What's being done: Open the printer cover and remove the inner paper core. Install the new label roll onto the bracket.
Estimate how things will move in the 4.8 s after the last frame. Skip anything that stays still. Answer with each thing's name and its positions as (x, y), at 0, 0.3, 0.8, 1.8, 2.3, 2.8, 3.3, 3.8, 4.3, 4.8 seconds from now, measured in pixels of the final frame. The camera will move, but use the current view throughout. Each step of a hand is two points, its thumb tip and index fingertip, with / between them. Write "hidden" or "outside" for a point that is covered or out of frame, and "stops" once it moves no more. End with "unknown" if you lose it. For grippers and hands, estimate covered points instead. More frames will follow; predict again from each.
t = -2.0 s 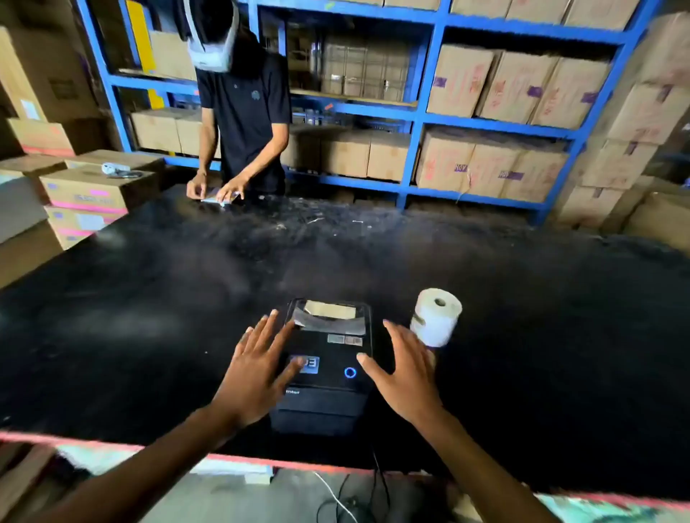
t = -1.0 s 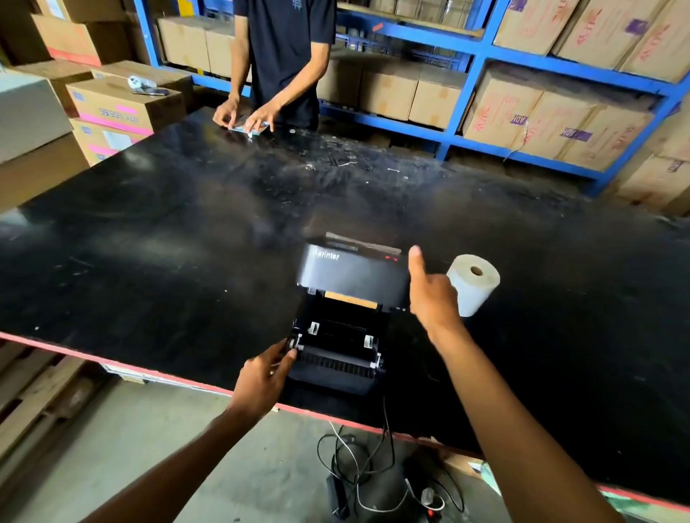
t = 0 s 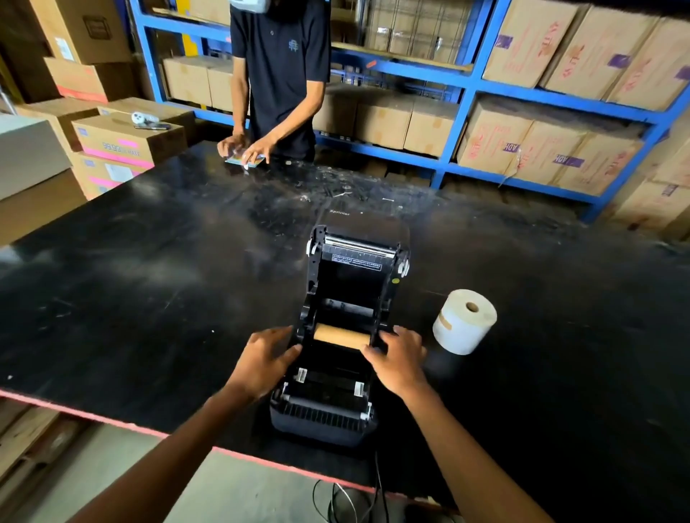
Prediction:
white label roll: (465, 321) (465, 321) (465, 321) (465, 321) (465, 321) (467, 319) (470, 317) (518, 349) (531, 348) (509, 353)
brown cardboard core: (342, 336) (345, 324) (471, 346) (488, 402) (483, 398) stops
black roll spindle bracket: hidden (377, 327) (510, 349) (512, 406) (490, 418) (485, 420) stops
tan tape strip: (444, 322) (444, 322) (444, 322) (444, 322) (451, 318) (458, 313) (464, 308) (529, 336) (562, 356) (594, 381)
black spindle end plate: hidden (315, 319) (440, 331) (475, 373) (475, 373) (475, 373) hidden hidden hidden hidden
left hand: (297, 346)/(291, 328) (323, 322)/(314, 301) (442, 344)/(441, 328) (486, 406)/(478, 390) (476, 401)/(470, 388) (447, 319)/(450, 331) (443, 303)/(443, 325) (516, 329)/(513, 345) (548, 342)/(520, 342) (515, 336)/(502, 348)
right hand: (366, 346)/(378, 337) (380, 331)/(375, 327) (497, 352)/(500, 338) (523, 401)/(516, 399) (505, 411)/(514, 424) (494, 336)/(498, 322) (479, 308)/(485, 312) (549, 349)/(533, 353) (570, 349)/(564, 341) (596, 368)/(598, 373)

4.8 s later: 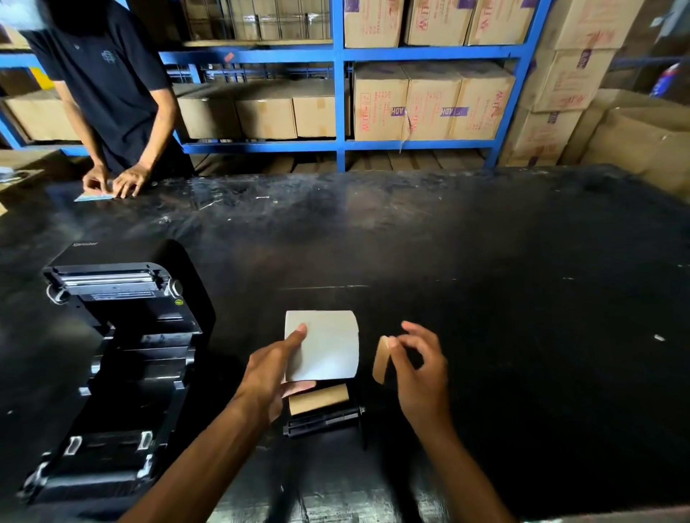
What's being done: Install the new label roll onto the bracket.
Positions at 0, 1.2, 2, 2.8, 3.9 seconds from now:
white label roll: (321, 345) (259, 362) (286, 346) (320, 331) (356, 324)
black roll spindle bracket: (325, 422) (349, 426) (345, 333) (262, 332) (307, 314)
tan tape strip: (381, 359) hidden (391, 434) stops
left hand: (308, 329)/(310, 343) (226, 355)/(243, 353) (253, 342)/(269, 335) (292, 337)/(279, 312) (295, 328)/(296, 317)
right hand: (390, 342)/(389, 347) (374, 388)/(375, 387) (354, 336)/(358, 310) (327, 314)/(331, 307) (370, 308)/(364, 303)

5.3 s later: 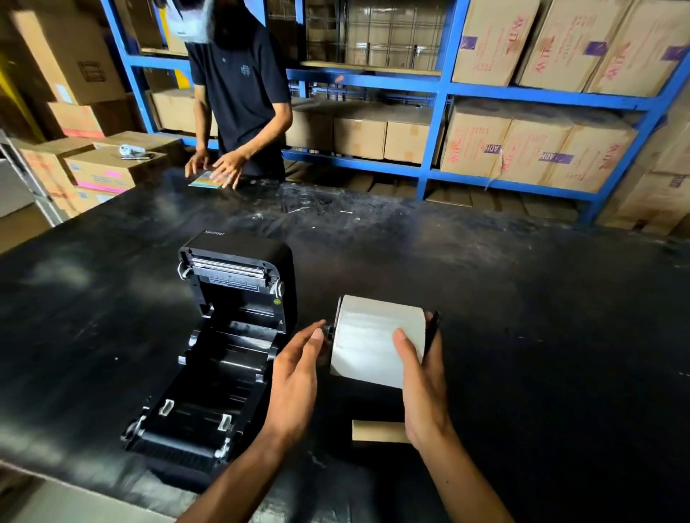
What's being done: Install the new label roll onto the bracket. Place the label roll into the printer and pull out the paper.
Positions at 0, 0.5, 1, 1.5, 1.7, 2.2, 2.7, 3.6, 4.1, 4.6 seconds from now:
white label roll: (377, 342) (255, 355) (188, 359) (192, 349) (187, 342) (187, 337) (186, 338) (181, 353) (204, 345) (219, 352)
black roll spindle bracket: (430, 332) (298, 345) (268, 343) (238, 340) (226, 339) (225, 321) (231, 325) hidden hidden hidden
left hand: (323, 331)/(335, 323) (214, 342)/(244, 344) (155, 345)/(184, 347) (160, 340)/(192, 341) (161, 335)/(195, 338) (157, 330)/(192, 332) (155, 330)/(192, 326) (149, 341)/(172, 322) (173, 337)/(193, 321) (190, 348)/(210, 332)
right hand: (393, 333)/(417, 307) (261, 350)/(298, 312) (196, 352)/(238, 315) (190, 343)/(250, 308) (166, 344)/(254, 303) (218, 336)/(228, 303) (214, 341)/(221, 312) (213, 347)/(190, 356) (214, 349)/(221, 342) (227, 355)/(248, 341)

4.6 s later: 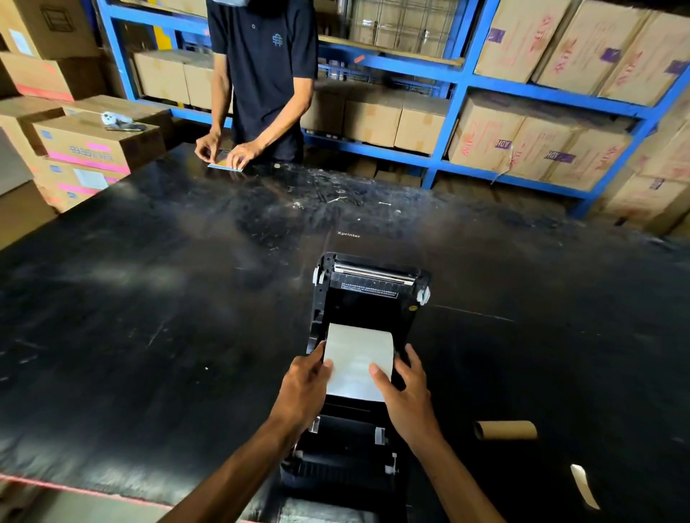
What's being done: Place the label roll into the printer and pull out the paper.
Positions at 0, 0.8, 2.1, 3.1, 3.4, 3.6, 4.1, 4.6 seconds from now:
white label roll: (358, 362) (356, 375) stops
left hand: (328, 360)/(343, 341) (323, 375)/(333, 351) (324, 393)/(317, 397) (317, 401)/(313, 419) (318, 402)/(306, 423) (318, 403)/(311, 419) (312, 402)/(315, 411) (311, 398)/(313, 405)
right hand: (372, 366)/(379, 348) (370, 380)/(387, 355) (377, 410)/(380, 422) (376, 413)/(390, 406) (380, 413)/(377, 417) (381, 415)/(377, 421) (377, 418)/(376, 428) (380, 415)/(378, 419)

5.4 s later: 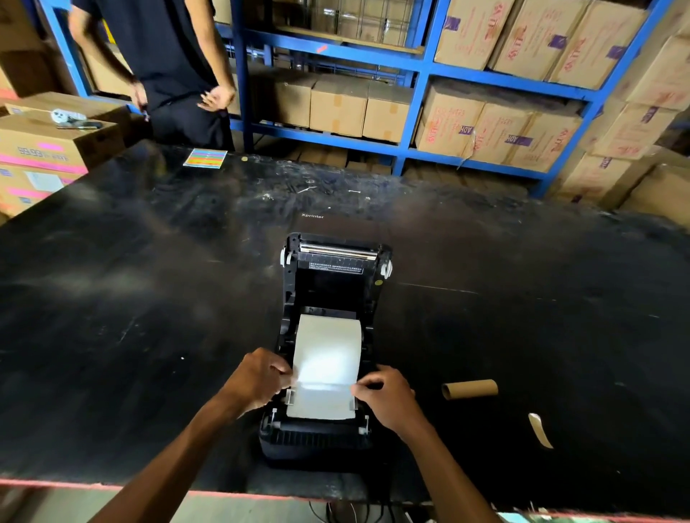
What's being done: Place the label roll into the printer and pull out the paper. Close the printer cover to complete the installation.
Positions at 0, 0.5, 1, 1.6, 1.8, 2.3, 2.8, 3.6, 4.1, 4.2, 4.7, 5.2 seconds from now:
black label printer with hinged cover: (330, 307) (330, 307) (330, 307) (330, 307) (330, 307) (330, 307) (330, 307) (328, 327) (327, 363) (327, 364) stops
white label roll: (327, 354) (327, 358) (327, 361) (327, 369) (326, 370) (326, 375) (312, 480) stops
left hand: (292, 377)/(292, 384) (293, 379)/(292, 387) (287, 380)/(293, 388) (296, 446)/(298, 442) (293, 467)/(296, 469) (290, 498)/(296, 498) (247, 413)/(255, 427) (241, 401)/(263, 428) (261, 393)/(269, 401) (263, 396)/(267, 398) (261, 402)/(272, 430) (260, 401)/(269, 425)
right hand: (351, 383)/(351, 392) (351, 378)/(349, 388) (352, 404)/(358, 400) (339, 451)/(337, 452) (335, 469)/(333, 477) (330, 501)/(331, 505) (335, 402)/(341, 409) (372, 341)/(383, 305) (355, 438)/(396, 369) (366, 416)/(398, 366) (371, 415)/(364, 398) (374, 419)/(367, 402)

